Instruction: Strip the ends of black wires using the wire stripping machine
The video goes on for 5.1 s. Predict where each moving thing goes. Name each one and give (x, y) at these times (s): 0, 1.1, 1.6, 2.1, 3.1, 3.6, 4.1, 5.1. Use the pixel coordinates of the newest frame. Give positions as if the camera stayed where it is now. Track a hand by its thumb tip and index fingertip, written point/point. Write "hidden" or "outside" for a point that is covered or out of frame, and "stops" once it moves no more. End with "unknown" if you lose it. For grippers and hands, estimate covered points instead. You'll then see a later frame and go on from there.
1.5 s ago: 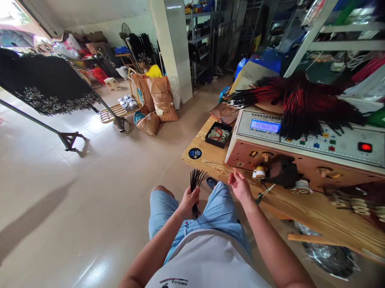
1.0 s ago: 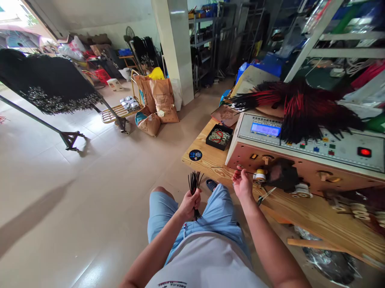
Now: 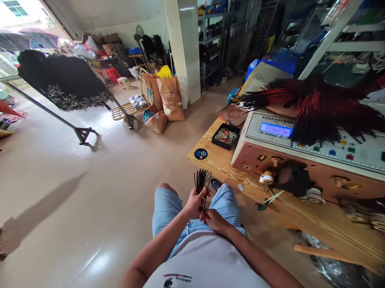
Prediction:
single black wire: hidden hidden hidden hidden (249, 169) (221, 186) hidden hidden
left hand: (207, 187)/(210, 192) (201, 185)/(201, 191) (210, 194)/(209, 196) (210, 190)/(209, 194) (207, 189)/(205, 191) (209, 187)/(208, 188) (209, 190)/(210, 194) (201, 186)/(202, 192)
right hand: (201, 213)/(201, 221) (243, 171)/(240, 171) (212, 203)/(211, 208) (212, 204)/(211, 202) (250, 166)/(242, 168) (207, 195)/(208, 201) (203, 214)/(204, 218) (244, 166)/(238, 167)

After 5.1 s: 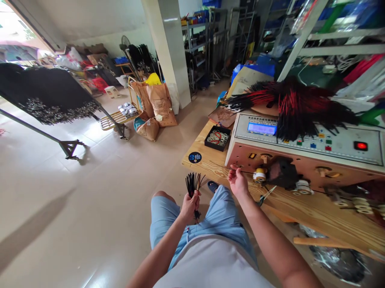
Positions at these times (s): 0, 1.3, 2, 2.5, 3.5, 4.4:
bundle of black wires: (194, 193) (197, 193) (198, 194) (200, 191) (204, 185) (223, 176)
single black wire: hidden hidden (225, 172) (210, 191) hidden hidden
left hand: (197, 190)/(199, 196) (202, 194)/(203, 195) (205, 193)/(205, 197) (209, 191)/(207, 194) (213, 182)/(209, 187) (233, 173)/(228, 177)
right hand: (237, 166)/(232, 167) (230, 179)/(233, 174) (230, 168)/(225, 170) (203, 206)/(204, 213) unknown

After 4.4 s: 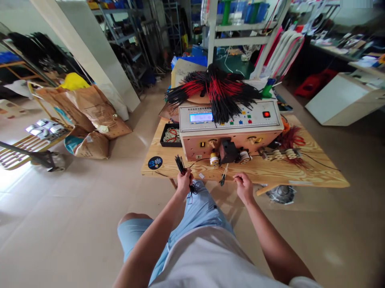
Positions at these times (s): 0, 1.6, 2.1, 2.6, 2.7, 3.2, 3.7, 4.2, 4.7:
bundle of black wires: (185, 174) hidden (171, 184) (165, 190) (167, 192) (176, 191) (170, 197) (157, 196) (162, 199)
single black wire: hidden hidden hidden hidden hidden hidden (186, 164) (182, 174) hidden
right hand: (237, 177)/(234, 178) outside (191, 187)/(195, 186) (191, 179)/(193, 174) (191, 179)/(193, 175) (180, 188)/(185, 179) (192, 159)/(195, 160) (174, 179)/(177, 181) (178, 190)/(181, 188)

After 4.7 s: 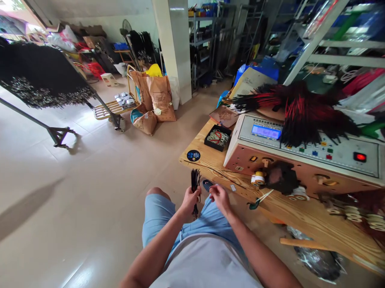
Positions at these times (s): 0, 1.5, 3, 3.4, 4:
right hand: (210, 188)/(212, 188) (197, 206)/(198, 211) (224, 168)/(217, 170) unknown

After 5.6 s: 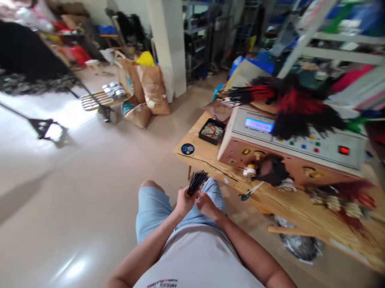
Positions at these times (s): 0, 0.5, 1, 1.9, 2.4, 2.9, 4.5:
bundle of black wires: (194, 186) (202, 199) (195, 191) (191, 185) (203, 174) (213, 164) (213, 174)
left hand: (200, 191)/(198, 193) (205, 211)/(201, 212) (200, 200)/(200, 199) (197, 194)/(195, 193) unknown

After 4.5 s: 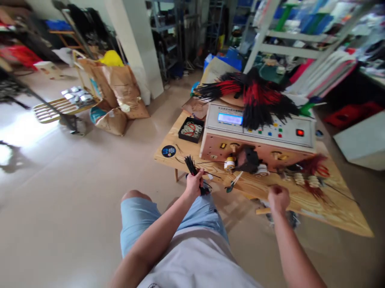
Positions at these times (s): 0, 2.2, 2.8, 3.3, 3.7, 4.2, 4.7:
bundle of black wires: (195, 173) (165, 198) (152, 194) (161, 190) (171, 186) (178, 185) (181, 187)
single black wire: hidden hidden (212, 163) (198, 174) (179, 188) hidden hidden
left hand: (204, 168)/(204, 173) (181, 206)/(179, 204) (160, 192)/(164, 198) (171, 186)/(174, 191) (181, 185)/(180, 190) (189, 185)/(187, 192) (189, 187)/(189, 193)
right hand: (264, 184)/(265, 187) (175, 204)/(179, 201) (204, 157)/(205, 159) (191, 176)/(189, 180) (180, 194)/(181, 201) (186, 191)/(186, 186) (201, 168)/(201, 170)

